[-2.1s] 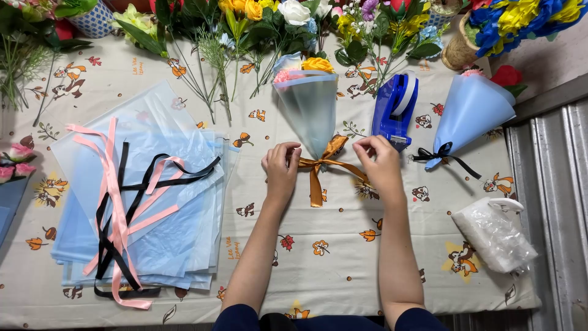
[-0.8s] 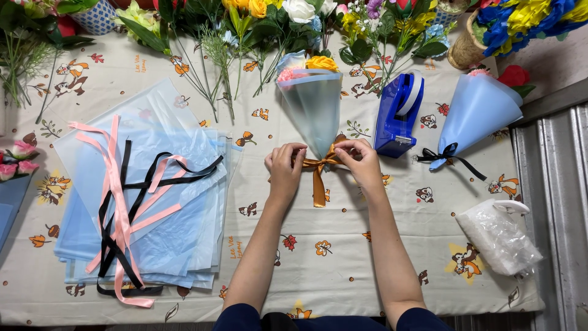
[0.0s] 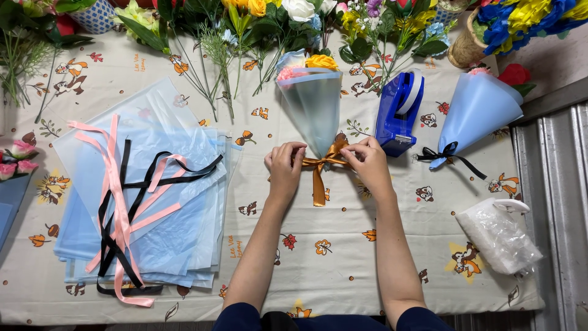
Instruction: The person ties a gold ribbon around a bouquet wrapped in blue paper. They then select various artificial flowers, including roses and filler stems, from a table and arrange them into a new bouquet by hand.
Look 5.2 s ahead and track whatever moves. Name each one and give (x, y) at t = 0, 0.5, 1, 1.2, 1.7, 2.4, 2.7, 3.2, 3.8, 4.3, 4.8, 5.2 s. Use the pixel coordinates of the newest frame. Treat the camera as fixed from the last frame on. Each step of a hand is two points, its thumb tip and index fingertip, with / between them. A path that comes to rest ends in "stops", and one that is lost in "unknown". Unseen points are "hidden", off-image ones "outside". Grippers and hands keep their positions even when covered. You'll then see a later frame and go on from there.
left hand: (305, 148)/(305, 147) (305, 148)/(305, 147) (304, 148)/(305, 148) (303, 147)/(304, 148) (304, 148)/(305, 149) (299, 145)/(303, 146) (293, 144)/(299, 144) (313, 153)/(305, 144) (311, 153)/(307, 154) (304, 149)/(301, 153) (306, 148)/(301, 152) (311, 153)/(311, 152)
right hand: (343, 150)/(344, 150) (336, 148)/(339, 143) (341, 146)/(345, 147) (345, 145)/(349, 148) (341, 143)/(348, 135) (337, 148)/(337, 142) (326, 163)/(323, 158) (327, 157)/(325, 153) (326, 158)/(325, 154) (323, 161)/(322, 157) (319, 162)/(320, 156) (315, 160)/(317, 156)

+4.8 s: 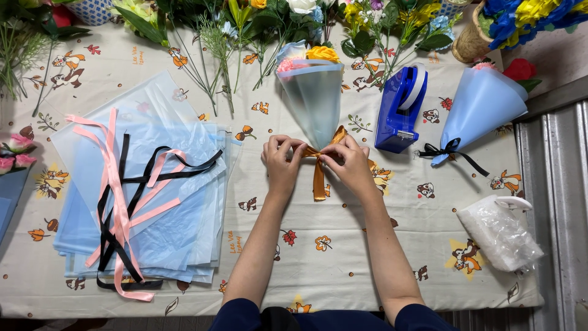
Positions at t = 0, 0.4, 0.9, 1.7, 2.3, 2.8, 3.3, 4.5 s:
left hand: (306, 144)/(302, 147) (312, 149)/(312, 147) (303, 144)/(298, 134) (304, 153)/(303, 131) (310, 160)/(309, 138) (303, 163)/(308, 137) (297, 151)/(298, 134) (307, 147)/(304, 140)
right hand: (320, 158)/(321, 152) (316, 156)/(318, 152) (320, 148)/(325, 150) (325, 151)/(327, 147) (327, 156)/(323, 138) (326, 150)/(326, 133) (331, 144)/(327, 132) (325, 155)/(325, 150)

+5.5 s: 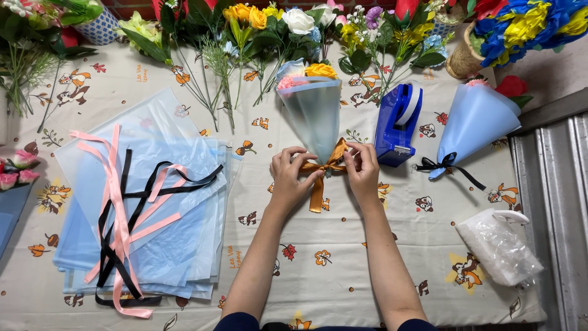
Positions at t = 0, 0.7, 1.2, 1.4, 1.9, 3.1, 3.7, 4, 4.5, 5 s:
left hand: (324, 173)/(315, 160) (296, 172)/(306, 152) (288, 159)/(292, 150) (297, 157)/(297, 150) (310, 161)/(307, 156) (296, 157)/(295, 150) (308, 161)/(301, 151) (318, 169)/(305, 148) (303, 167)/(299, 149) (303, 157)/(293, 146)
right hand: (347, 150)/(347, 144) (324, 167)/(324, 164) (318, 168)/(320, 161) (316, 168)/(318, 165) (320, 168)/(327, 171) (320, 164)/(316, 155) (317, 166)/(318, 163) (321, 162)/(321, 163) (317, 167)/(315, 167) (341, 152)/(348, 139)

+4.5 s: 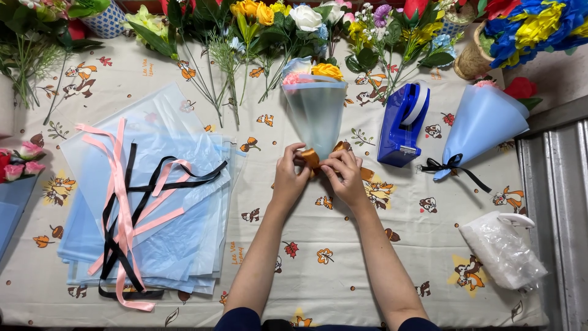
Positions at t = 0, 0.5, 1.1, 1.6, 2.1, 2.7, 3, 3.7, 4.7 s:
gold satin ribbon: (318, 164) (323, 168) (326, 163) (326, 167) (328, 166) (329, 166) (330, 167) (330, 167) (320, 173)
left hand: (308, 165)/(304, 146) (308, 154)/(298, 143) (300, 155)/(296, 147) (307, 157)/(299, 148) (308, 159)/(303, 148) (305, 158)/(303, 148) (302, 156)/(302, 147) (305, 157)/(301, 148) (298, 154)/(296, 147)
right hand: (322, 166)/(320, 166) (346, 151)/(354, 138) (350, 150)/(354, 145) (347, 157)/(348, 159) (345, 173)/(346, 176) (347, 178)/(347, 173) (375, 187)/(371, 178) (306, 193)/(305, 179) (310, 200)/(309, 194)

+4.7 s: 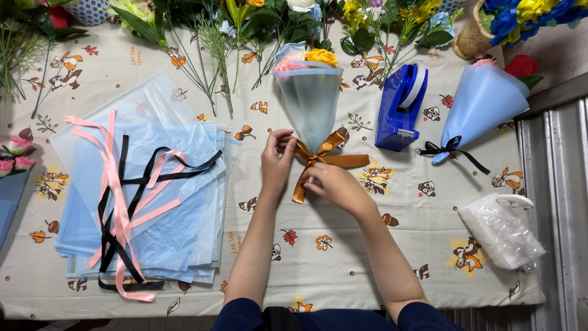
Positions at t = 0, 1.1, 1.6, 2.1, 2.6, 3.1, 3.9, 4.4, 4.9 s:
left hand: (294, 139)/(291, 132) (308, 160)/(297, 131) (299, 153)/(298, 133) (300, 150)/(297, 134) (296, 144)/(295, 130) stops
right hand: (307, 186)/(306, 179) (311, 156)/(313, 149) (314, 155)/(313, 152) (313, 157)/(318, 153) (325, 170)/(328, 170) (338, 144)/(346, 146) (335, 144)/(337, 148) (331, 158)/(332, 160) (326, 169)/(335, 169)

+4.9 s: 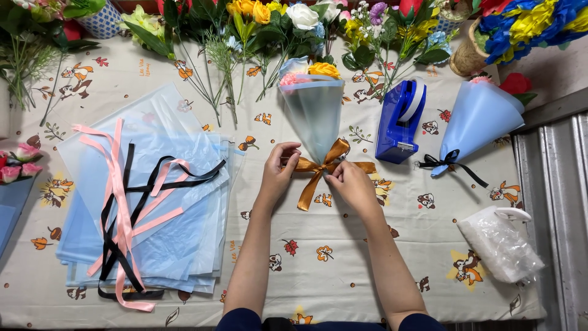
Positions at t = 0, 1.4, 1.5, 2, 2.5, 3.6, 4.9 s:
blue-wrapped bouquet with yellow, pink and blue flowers: (313, 109) (306, 147) (306, 147) (307, 146) (306, 145) (293, 152) (339, 101)
gold satin ribbon: (322, 168) (358, 182) (358, 183) (358, 181) (357, 180) (339, 197) (342, 171)
left hand: (297, 153)/(299, 143) (281, 149)/(273, 142) (285, 151)/(274, 146) (287, 153)/(275, 160) (279, 147)/(268, 146) (240, 151)/(242, 146) (250, 152)/(254, 148)
right hand: (328, 179)/(337, 180) (364, 179)/(364, 172) (364, 179)/(364, 173) (363, 179)/(364, 172) (362, 182)/(359, 166) (343, 197)/(340, 190) (344, 168)/(348, 155)

